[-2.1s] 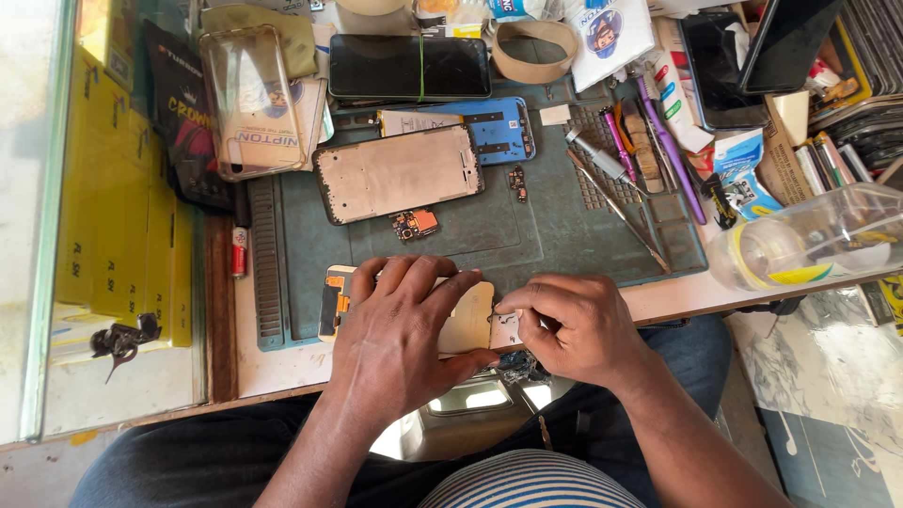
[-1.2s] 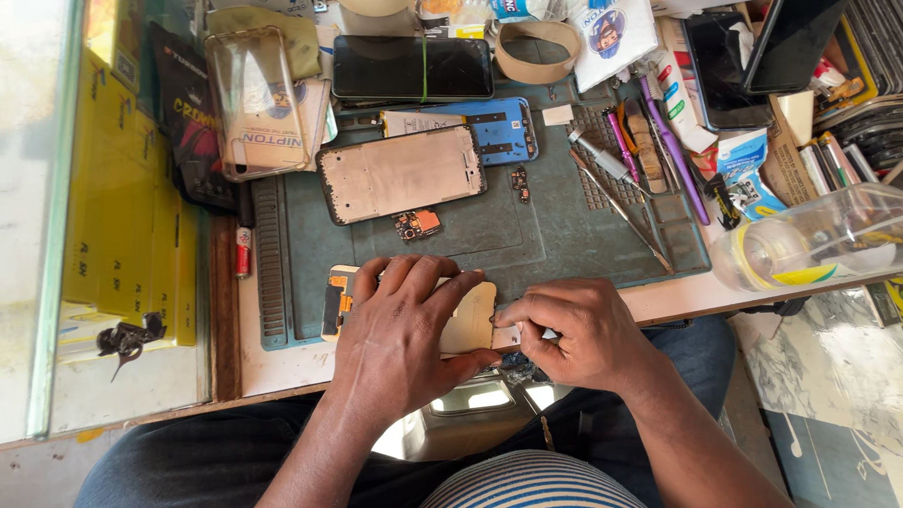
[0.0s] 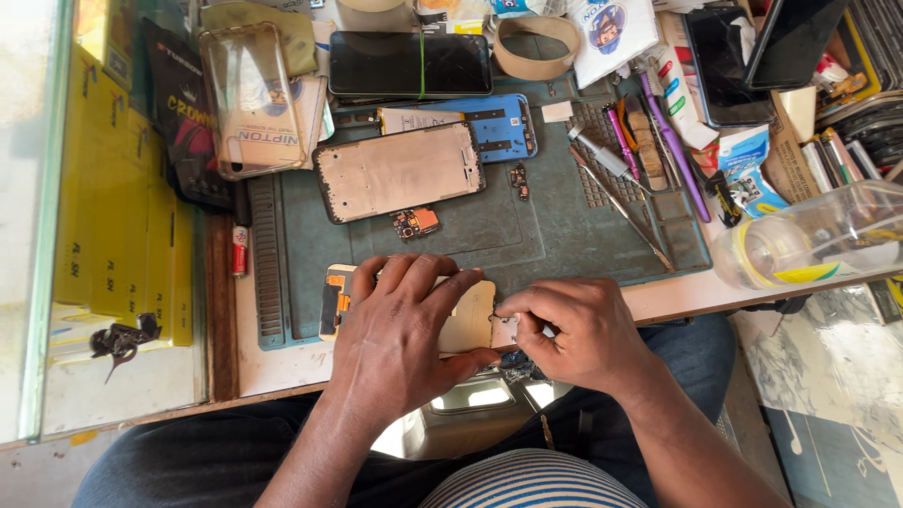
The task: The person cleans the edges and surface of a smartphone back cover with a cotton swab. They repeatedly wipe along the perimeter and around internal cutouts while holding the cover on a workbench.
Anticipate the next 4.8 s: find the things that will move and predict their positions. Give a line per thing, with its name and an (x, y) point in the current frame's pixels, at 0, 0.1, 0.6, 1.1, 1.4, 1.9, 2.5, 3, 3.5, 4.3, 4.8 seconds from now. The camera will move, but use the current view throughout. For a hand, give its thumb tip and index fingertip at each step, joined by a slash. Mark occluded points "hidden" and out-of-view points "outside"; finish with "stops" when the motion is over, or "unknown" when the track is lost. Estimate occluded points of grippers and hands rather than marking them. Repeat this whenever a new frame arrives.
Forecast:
small thin metal scraping blade: (498, 315) (498, 314) (496, 320) (495, 320) (497, 319) (497, 319) (496, 325) (499, 327) (499, 327) (498, 345) (499, 337)
right hand: (517, 312)/(506, 310) (520, 311)/(507, 309) (517, 315)/(504, 316) (514, 316)/(503, 316) (514, 315)/(506, 313) (519, 313)/(507, 316) (516, 322)/(506, 322) (516, 325)/(505, 323) (522, 325)/(509, 324) (516, 336)/(503, 337) (517, 335)/(506, 331)

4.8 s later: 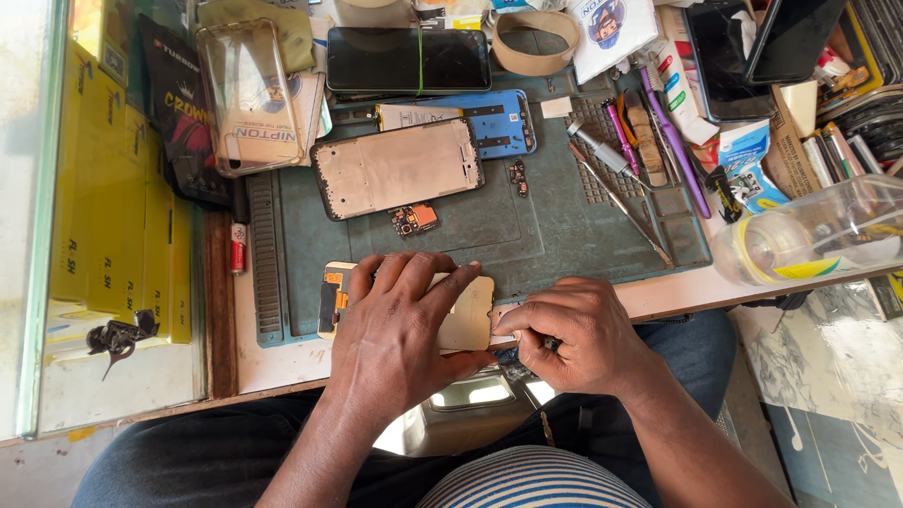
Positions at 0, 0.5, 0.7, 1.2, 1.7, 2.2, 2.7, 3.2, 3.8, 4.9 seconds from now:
small thin metal scraping blade: (498, 334) (499, 345) (498, 341) (502, 323) (497, 323) (513, 299) (519, 286) (504, 302) (501, 307) (520, 289)
left hand: (487, 369)/(472, 267) (489, 368)/(471, 265) (485, 373)/(471, 266) (459, 359)/(470, 268) (458, 336)/(456, 259) (472, 358)/(456, 263) (472, 384)/(474, 284) (475, 389)/(472, 288) (474, 387)/(473, 287) (405, 366)/(474, 322)
right hand: (517, 333)/(505, 329) (514, 336)/(503, 337) (514, 335)/(503, 335) (527, 323)/(514, 319) (517, 323)/(504, 319) (531, 297)/(519, 291) (532, 288)/(522, 275) (523, 302)/(512, 293) (519, 308)/(508, 301) (536, 288)/(526, 284)

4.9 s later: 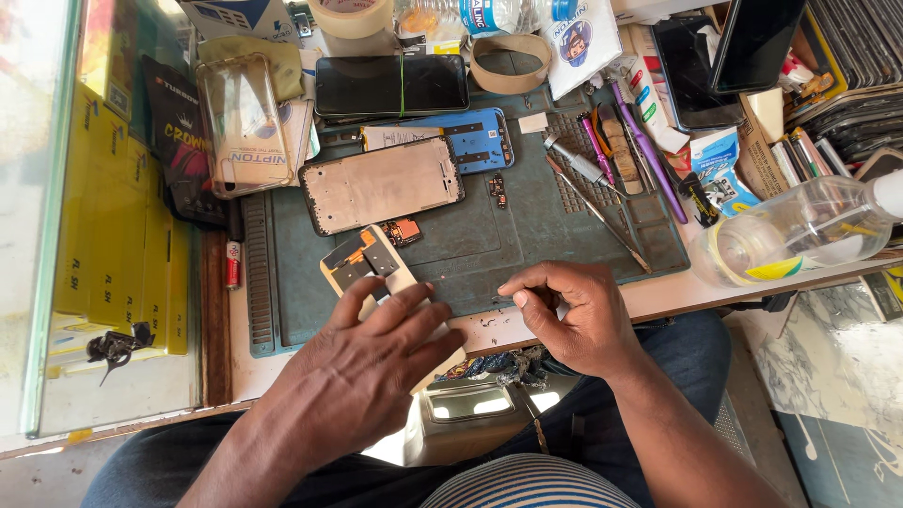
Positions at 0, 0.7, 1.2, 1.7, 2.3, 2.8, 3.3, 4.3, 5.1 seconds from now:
gold-backed phone panel with orange flex cable: (394, 306) (407, 309) (435, 338) (438, 343) (429, 322) (431, 322) (430, 323) (426, 308) (418, 317)
small thin metal scraping blade: (504, 296) (496, 300) (492, 288) (484, 269) (476, 311) (471, 315) (471, 321) (482, 344) (488, 321)
left hand: (395, 375)/(459, 329) (437, 420)/(385, 232) (433, 450)/(452, 260) (432, 464)/(455, 278) (435, 433)/(440, 250) (439, 437)/(441, 250) (438, 438)/(440, 251) (447, 423)/(427, 246) (422, 423)/(438, 257)
right hand: (518, 295)/(509, 292) (511, 302)/(499, 294) (508, 296)/(495, 282) (501, 271)/(489, 262) (492, 305)/(482, 303) (483, 307)/(475, 305) (487, 314)/(476, 312) (492, 331)/(484, 333) (504, 316)/(494, 315)

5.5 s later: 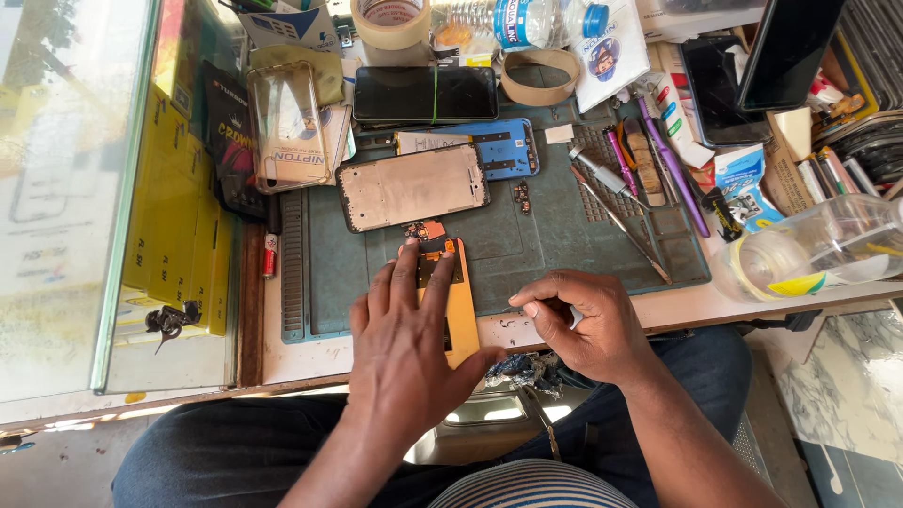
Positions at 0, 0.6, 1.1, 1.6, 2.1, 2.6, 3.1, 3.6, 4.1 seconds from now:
gold-backed phone panel with orange flex cable: (442, 316) (437, 305) (441, 314) (433, 298) (435, 299) stops
small thin metal scraping blade: (516, 308) (512, 298) (540, 277) (552, 283) (541, 299) (538, 303) (534, 307) stops
left hand: (497, 358)/(441, 249) (436, 356)/(424, 245) (425, 387)/(456, 266) (416, 357)/(445, 264) (459, 347)/(456, 272) (472, 349)/(477, 252) (472, 338)/(486, 250) stops
right hand: (527, 308)/(518, 302) (521, 301)/(512, 293) (557, 286)/(548, 274) (562, 296)/(554, 267) (557, 304)/(547, 290) (553, 308)/(544, 298) (547, 311)/(540, 300) (543, 310)/(535, 302) (541, 309)/(532, 304)

